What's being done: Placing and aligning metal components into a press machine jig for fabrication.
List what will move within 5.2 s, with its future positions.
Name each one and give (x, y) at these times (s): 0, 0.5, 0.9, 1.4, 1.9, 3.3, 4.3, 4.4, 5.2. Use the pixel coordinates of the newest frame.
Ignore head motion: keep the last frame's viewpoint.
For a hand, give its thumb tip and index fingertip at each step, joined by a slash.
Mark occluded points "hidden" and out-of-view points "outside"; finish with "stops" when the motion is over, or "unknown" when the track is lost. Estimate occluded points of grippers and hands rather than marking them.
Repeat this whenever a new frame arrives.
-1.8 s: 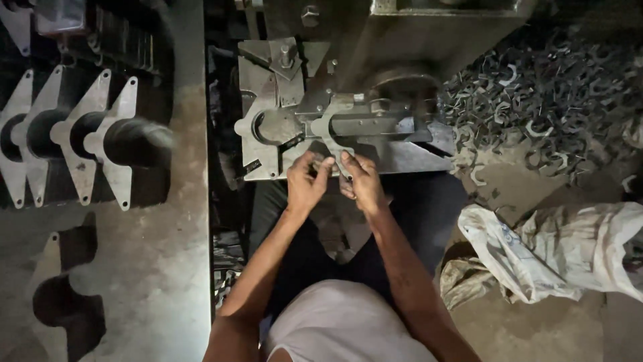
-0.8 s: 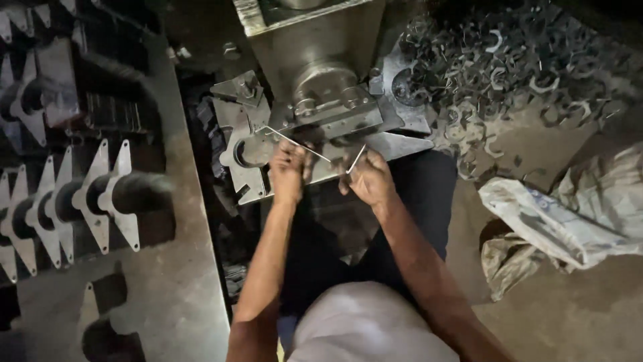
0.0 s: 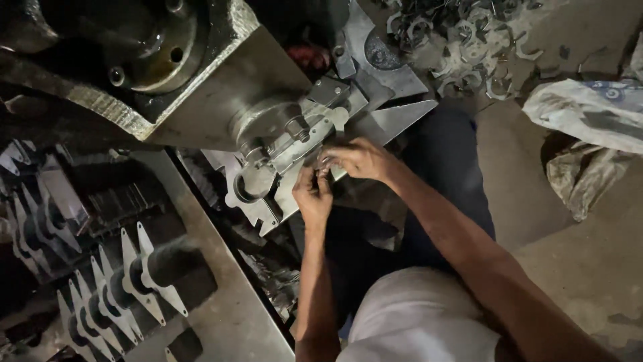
flat metal bracket with semicircular cutout: (330, 123) (323, 127) (338, 139) (336, 126) (307, 145) (319, 139) hidden hidden hidden
flat metal bracket with semicircular cutout: (235, 199) (235, 199) (235, 199) (235, 199) (235, 199) (235, 199) (305, 192) (300, 192) (280, 163)
left hand: (321, 171)/(320, 163) (323, 169)/(319, 167) (346, 183)/(347, 172) (339, 152)/(342, 128) (308, 171)/(293, 163) (299, 173)/(294, 174) (306, 177)/(308, 187) (303, 171)/(305, 186) (301, 172)/(311, 177)
right hand: (339, 159)/(324, 149) (336, 162)/(319, 157) (340, 159)/(345, 124) (360, 148)/(361, 134) (341, 157)/(340, 137) (348, 139)/(351, 136) (346, 182)/(353, 205) (333, 182)/(328, 204) (327, 161)/(333, 176)

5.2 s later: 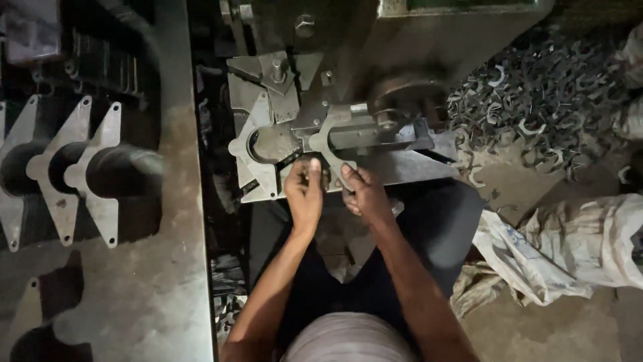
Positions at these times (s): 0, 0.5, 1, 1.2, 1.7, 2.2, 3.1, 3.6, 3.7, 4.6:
flat metal bracket with semicircular cutout: (321, 142) (317, 128) (320, 138) (330, 139) (348, 131) (328, 111) (342, 121) hidden hidden hidden
left hand: (315, 159)/(321, 169) (322, 163)/(322, 167) (325, 171)/(323, 177) (330, 172)/(330, 178) (360, 191)/(358, 194) (353, 177)/(356, 185) (355, 171)/(359, 177) (357, 168)/(361, 173) (357, 168)/(359, 173) (351, 169)/(355, 171)
right hand: (346, 161)/(342, 179) (346, 155)/(343, 168) (347, 159)/(342, 175) (350, 157)/(345, 174) (355, 143)/(352, 161) (341, 119)/(336, 125) (348, 116)/(325, 120) (354, 129)/(341, 140) (355, 122)/(330, 118) (333, 128)/(340, 142)

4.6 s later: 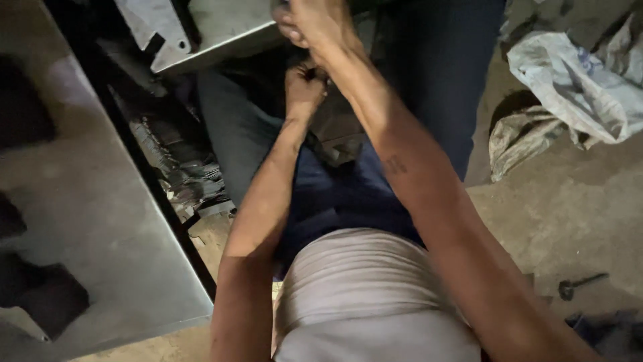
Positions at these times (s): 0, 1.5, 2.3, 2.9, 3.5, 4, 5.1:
flat metal bracket with semicircular cutout: hidden (315, 6) (314, 6) (313, 5) (325, 7) (296, 1) outside
left hand: (323, 67)/(329, 69) (335, 65)/(335, 74) (328, 56)/(327, 72) (330, 59)/(330, 73) (330, 63)/(332, 76) (334, 68)/(338, 71) (282, 32)/(243, 2)
right hand: (282, 7)/(297, 28) outside/(312, 1) outside outside outside/(322, 15) outside/(299, 6) outside/(318, 6)

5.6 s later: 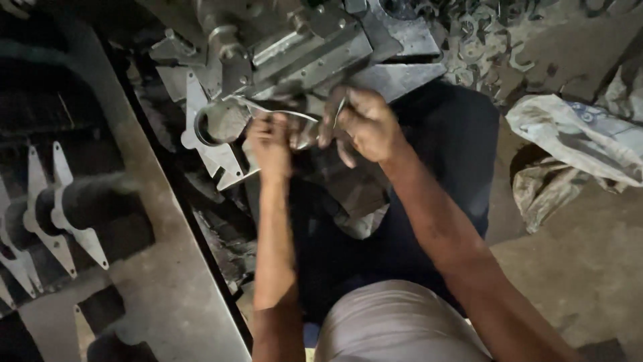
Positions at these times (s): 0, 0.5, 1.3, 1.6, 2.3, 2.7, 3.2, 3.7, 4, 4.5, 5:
flat metal bracket with semicircular cutout: (283, 113) (340, 59) (334, 58) (329, 58) (297, 64) (306, 66) (314, 64) (303, 60) hidden hidden hidden
flat metal bracket with semicircular cutout: (193, 139) (193, 139) (193, 139) (193, 139) (193, 139) (193, 139) (193, 139) (210, 117) (204, 127) (276, 95) (271, 97)
left hand: (281, 111)/(280, 112) (321, 126)/(320, 116) (320, 129)/(317, 122) (308, 114)/(309, 93) (287, 109)/(267, 98) (287, 102)/(276, 101) (288, 101)/(280, 100) (200, 120)/(174, 114) (181, 122)/(183, 131) (291, 100)/(297, 113) (299, 124)/(297, 128)
right hand: (348, 98)/(326, 91) (334, 107)/(320, 92) (331, 105)/(311, 86) (322, 102)/(336, 53) (343, 85)/(331, 64) (350, 75)/(339, 61) (348, 75)/(343, 59) (342, 80)/(350, 74) (413, 66)/(420, 56) (324, 106)/(322, 119) (320, 97)/(318, 113)

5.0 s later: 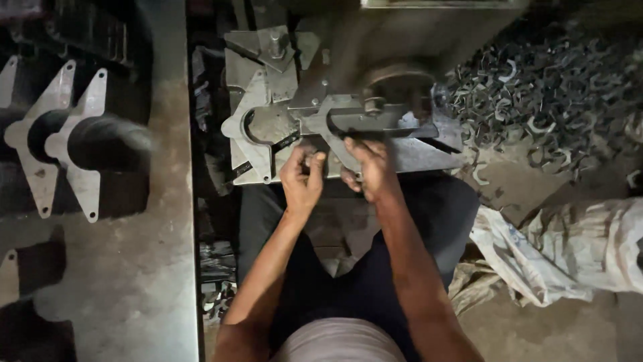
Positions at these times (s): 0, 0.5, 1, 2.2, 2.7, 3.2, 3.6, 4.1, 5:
flat metal bracket with semicircular cutout: (318, 123) (336, 136) (378, 120) (370, 105) (338, 103) (357, 113) (360, 117) (380, 131) hidden
flat metal bracket with semicircular cutout: (233, 127) (233, 127) (233, 127) (233, 127) (233, 127) (233, 127) (233, 127) (223, 127) (318, 123)
left hand: (323, 154)/(318, 155) (321, 156)/(324, 128) (321, 147)/(326, 140) (338, 125)/(352, 104) (303, 137)/(290, 124) (311, 133)/(310, 132) (311, 133)/(315, 133) (230, 114)/(210, 125) (314, 138)/(312, 151)
right hand: (353, 138)/(344, 150) (376, 141)/(366, 130) (355, 154)/(346, 146) (356, 131)/(368, 115) (361, 135)/(367, 120) (373, 133)/(381, 120) (375, 131)/(383, 123) (399, 138)/(402, 128) (347, 145)/(340, 165)

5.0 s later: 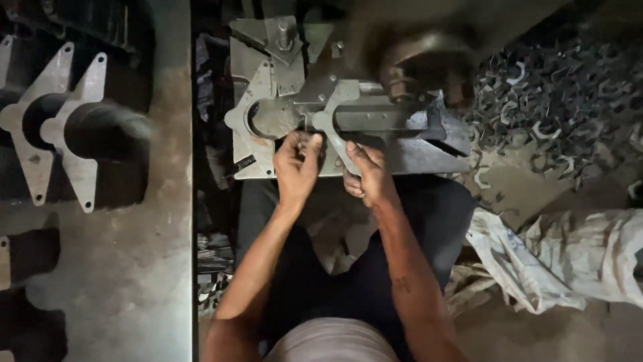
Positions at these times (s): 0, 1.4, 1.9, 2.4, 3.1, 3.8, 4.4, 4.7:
flat metal bracket with semicircular cutout: (325, 121) (358, 125) (405, 110) (397, 116) (390, 93) (372, 109) (385, 124) (372, 113)
flat metal bracket with semicircular cutout: (237, 119) (237, 119) (237, 119) (237, 119) (237, 119) (237, 119) (237, 119) (265, 102)
left hand: (317, 135)/(315, 148) (328, 141)/(335, 129) (335, 141)/(335, 135) (332, 146)/(331, 138) (351, 117)/(361, 90) (325, 131)/(315, 127) (328, 128)/(319, 119) (248, 105)/(243, 103)
right hand: (352, 143)/(344, 162) (366, 160)/(358, 157) (370, 151)/(359, 140) (371, 146)/(360, 127) (379, 133)/(399, 111) (384, 131)/(388, 115) (387, 129)/(394, 128) (400, 138)/(402, 134)

